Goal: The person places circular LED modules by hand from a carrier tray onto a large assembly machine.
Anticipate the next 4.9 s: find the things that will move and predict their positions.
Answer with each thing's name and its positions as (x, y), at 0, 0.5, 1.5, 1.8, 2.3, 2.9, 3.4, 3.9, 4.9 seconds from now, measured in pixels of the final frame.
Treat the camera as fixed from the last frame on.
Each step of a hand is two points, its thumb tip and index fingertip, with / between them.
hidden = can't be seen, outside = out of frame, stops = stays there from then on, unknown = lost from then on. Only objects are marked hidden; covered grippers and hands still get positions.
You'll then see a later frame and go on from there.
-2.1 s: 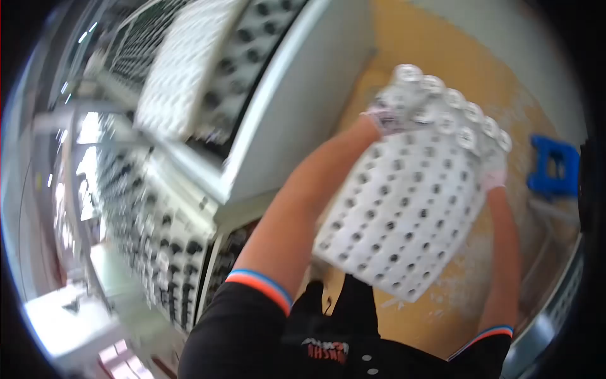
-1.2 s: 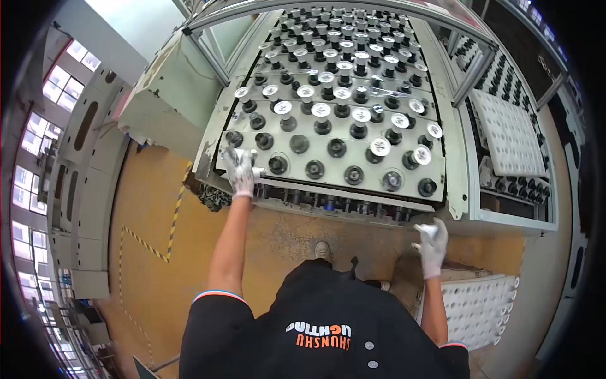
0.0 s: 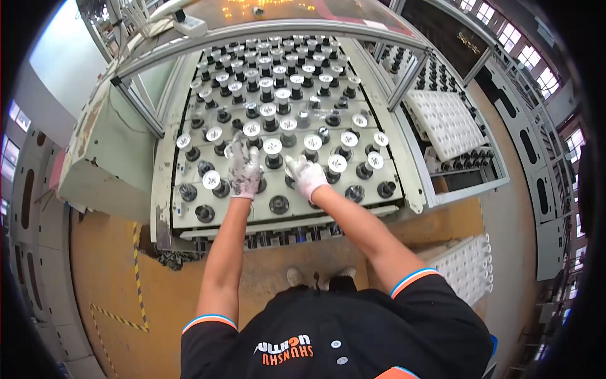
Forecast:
round white LED module: (237, 154) (248, 164) hidden hidden hidden hidden hidden (251, 151) (251, 151)
round white LED module: (294, 167) (293, 148) stops
round white LED module: (301, 172) (324, 180) hidden hidden hidden hidden hidden (317, 166) (317, 166)
round white LED module: (488, 239) (488, 239) (488, 239) (488, 239) (490, 238) (492, 234) (389, 238) (192, 210) (194, 181)
round white LED module: (490, 249) (490, 249) (490, 249) (490, 249) (490, 249) (498, 237) (399, 240) (204, 210) (201, 201)
round white LED module: hidden hidden (486, 274) (486, 274) (474, 272) (478, 271) (481, 269) (441, 235) (388, 163)
round white LED module: hidden hidden (485, 264) (485, 264) (485, 264) hidden hidden (438, 238) (388, 170)
left hand: (251, 152)/(239, 138) (266, 160)/(263, 141) (324, 159)/(324, 153) (451, 231)/(448, 230) (486, 251)/(495, 243) (497, 251)/(501, 243) (399, 239)/(393, 233) (205, 203)/(184, 200) (209, 183)/(191, 173)
right hand: (298, 178)/(289, 159) (316, 181)/(314, 173) (421, 285)/(422, 280) (464, 288)/(470, 284) (478, 273)/(479, 265) (481, 271)/(482, 268) (480, 262)/(486, 262) (439, 234)/(443, 225) (379, 168)/(386, 150)

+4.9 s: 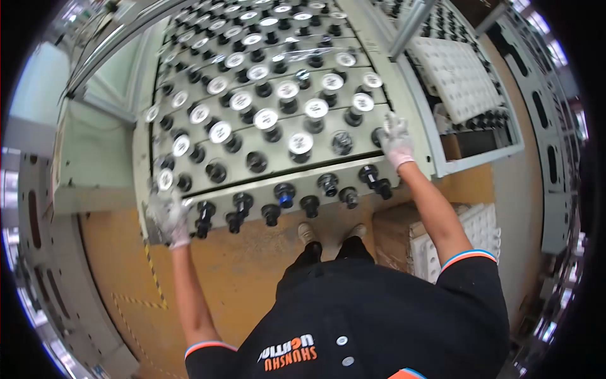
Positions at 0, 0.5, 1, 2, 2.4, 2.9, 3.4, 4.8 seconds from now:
round white LED module: (172, 207) (203, 159) (205, 152) hidden hidden hidden hidden (200, 142)
round white LED module: (390, 137) (362, 157) (237, 147) hidden hidden hidden hidden (244, 128)
round white LED module: (498, 232) (498, 232) (498, 232) (498, 232) (498, 232) (501, 233) (470, 232) (155, 201)
round white LED module: (497, 242) (497, 242) (497, 242) (497, 242) (497, 242) (499, 242) (471, 236) (160, 206)
round white LED module: (497, 253) (497, 253) (497, 253) (497, 253) (497, 253) (492, 252) (491, 256) (394, 197)
round white LED module: (496, 262) (496, 262) (496, 262) (496, 262) (497, 262) (491, 258) (491, 258) (405, 195)
left hand: (175, 185)/(156, 177) (214, 150)/(202, 128) (217, 147)/(204, 129) (451, 206)/(449, 203) (496, 247)/(503, 240) (496, 247)/(503, 241) (471, 246)/(471, 231) (161, 191)/(155, 192)
right hand: (380, 134)/(388, 113) (346, 144)/(347, 128) (236, 155)/(237, 154) (468, 277)/(471, 274) (495, 257)/(502, 254) (490, 253)/(495, 250) (491, 252)/(497, 253) (391, 199)/(403, 184)

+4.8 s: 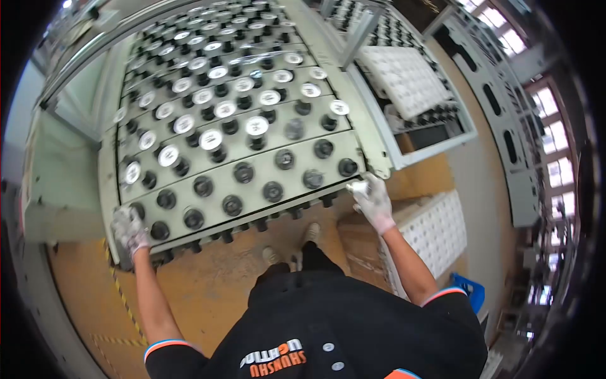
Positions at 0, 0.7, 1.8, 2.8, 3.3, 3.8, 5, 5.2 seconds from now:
white perforated foam tray: (431, 235) (431, 235) (431, 235) (425, 237) (438, 141) (403, 70) stops
round white LED module: (125, 220) (126, 210) (117, 184) stops
round white LED module: (131, 224) (137, 214) (145, 184) hidden hidden hidden hidden hidden
round white LED module: (358, 188) (329, 145) (289, 143) hidden hidden hidden hidden hidden
round white LED module: (367, 185) (335, 139) (322, 115) stops
round white LED module: hidden hidden hidden hidden hidden (418, 241) (373, 234) (253, 234)
round white LED module: hidden hidden hidden hidden hidden (421, 251) (382, 238) (268, 230)
left hand: (131, 208)/(124, 210) (143, 202)/(122, 197) (164, 181)/(152, 172) (411, 273)/(405, 270) (459, 172)/(451, 164) (408, 223)/(413, 217) (386, 240)/(380, 230) (270, 226)/(252, 219)
right hand: (355, 189)/(364, 175) (323, 146)/(326, 125) (288, 158)/(292, 143) (419, 291)/(417, 290) (442, 252)/(443, 243) (406, 290)/(413, 288) (403, 287)/(410, 279) (402, 278)/(412, 272)

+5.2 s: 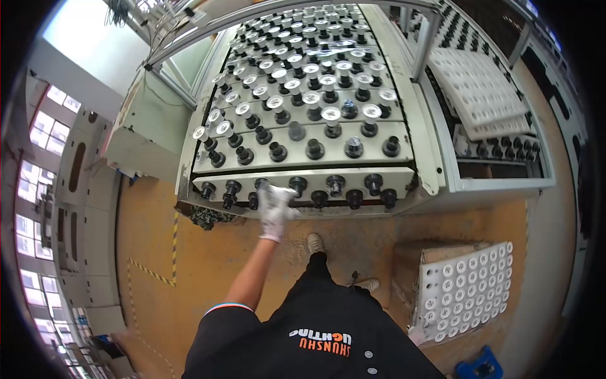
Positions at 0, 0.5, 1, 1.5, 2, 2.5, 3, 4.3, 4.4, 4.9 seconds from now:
round white LED module: (275, 195) (207, 150) (208, 148) (208, 148) (208, 148) hidden hidden hidden hidden hidden
round white LED module: (286, 195) (210, 154) (198, 159) (249, 116) (262, 114) hidden hidden hidden hidden hidden
round white LED module: hidden (350, 176) (293, 118) (293, 115) (293, 115) hidden hidden hidden hidden hidden
round white LED module: hidden (357, 184) (299, 124) (307, 118) (307, 127) hidden hidden (309, 118) stops
round white LED module: hidden hidden hidden hidden hidden hidden (463, 279) (320, 180) (261, 156) (239, 134)
round white LED module: hidden hidden hidden hidden hidden (445, 319) (453, 322) (434, 303) (428, 295) (410, 186)
left hand: (289, 192)/(278, 183) (216, 153)/(207, 146) (209, 153)/(195, 139) (263, 111)/(257, 94) (272, 114)/(266, 98) (263, 104)/(258, 96) (437, 274)/(448, 266) (330, 181)/(325, 168) (270, 154)/(259, 144) (247, 143)/(242, 128)
right hand: (423, 320)/(436, 318) (349, 182)/(360, 166) (291, 126)/(291, 112) (294, 116)/(294, 94) (300, 134)/(304, 132) (390, 216)/(387, 211) (425, 311)/(441, 304) (426, 298)/(441, 293) (424, 290)/(439, 288) (409, 193)/(425, 183)

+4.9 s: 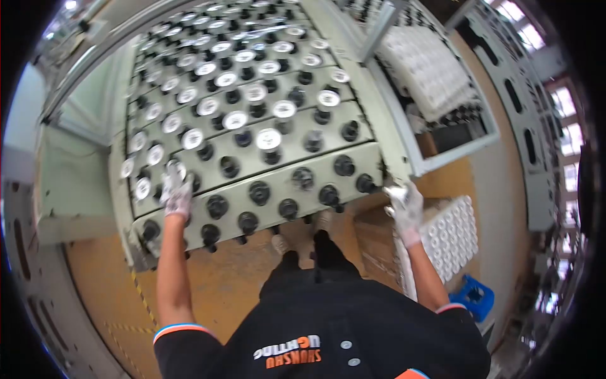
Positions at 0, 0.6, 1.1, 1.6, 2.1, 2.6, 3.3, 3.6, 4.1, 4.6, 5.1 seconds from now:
round white LED module: (398, 194) (358, 120) (359, 118) (359, 118) hidden hidden hidden hidden hidden hidden hidden
round white LED module: hidden hidden hidden hidden hidden hidden hidden (432, 263) (281, 244) (127, 208) (134, 199)
round white LED module: hidden hidden hidden hidden hidden hidden hidden hidden (404, 258) (323, 196) (246, 153)
left hand: (189, 180)/(178, 163) (192, 175)/(167, 162) (234, 144)/(225, 117) (228, 150)/(220, 130) (288, 160)/(283, 142) (425, 270)/(436, 262) (423, 273)/(431, 267) (429, 272)/(433, 260) (294, 245)/(283, 231) (137, 201)/(121, 197) (143, 196)/(128, 188)
right hand: (393, 197)/(404, 182) (350, 129)/(354, 109) (369, 147)/(377, 124) (342, 153)/(338, 147) (407, 222)/(410, 214) (436, 289)/(436, 280) (415, 280)/(420, 272) (422, 280)/(429, 271) (402, 255)/(409, 250) (323, 203)/(326, 179) (246, 162)/(238, 141)

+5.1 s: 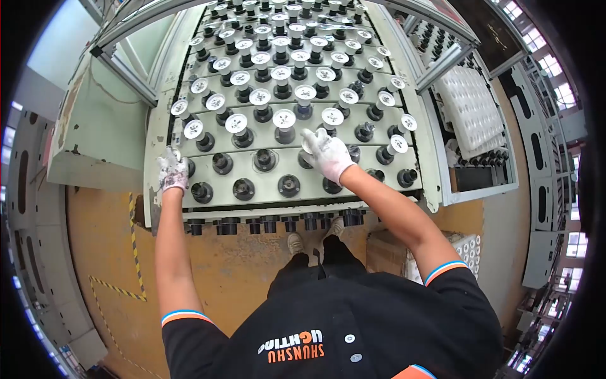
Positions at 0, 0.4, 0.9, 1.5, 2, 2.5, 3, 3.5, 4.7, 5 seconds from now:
round white LED module: hidden hidden hidden (443, 261) (443, 261) (443, 263) (447, 262) (216, 205) (189, 163) (191, 162)
round white LED module: hidden hidden hidden (438, 311) (438, 311) (437, 308) (434, 302) (442, 285) (413, 153) (416, 153)
left hand: (184, 159)/(169, 146) (205, 137)/(187, 123) (225, 140)/(220, 131) (254, 129)/(247, 114) (441, 269)/(444, 263) (440, 275)/(449, 273) (450, 272)/(452, 260) (238, 197)/(220, 196) (221, 145)/(207, 137) (245, 143)/(235, 133)
right hand: (309, 153)/(307, 131) (306, 161)/(305, 127) (325, 166)/(324, 163) (411, 244)/(409, 239) (435, 307)/(442, 305) (444, 302)/(442, 296) (431, 299)/(436, 295) (441, 279)/(450, 276) (403, 158)/(411, 141) (411, 165)/(420, 149)

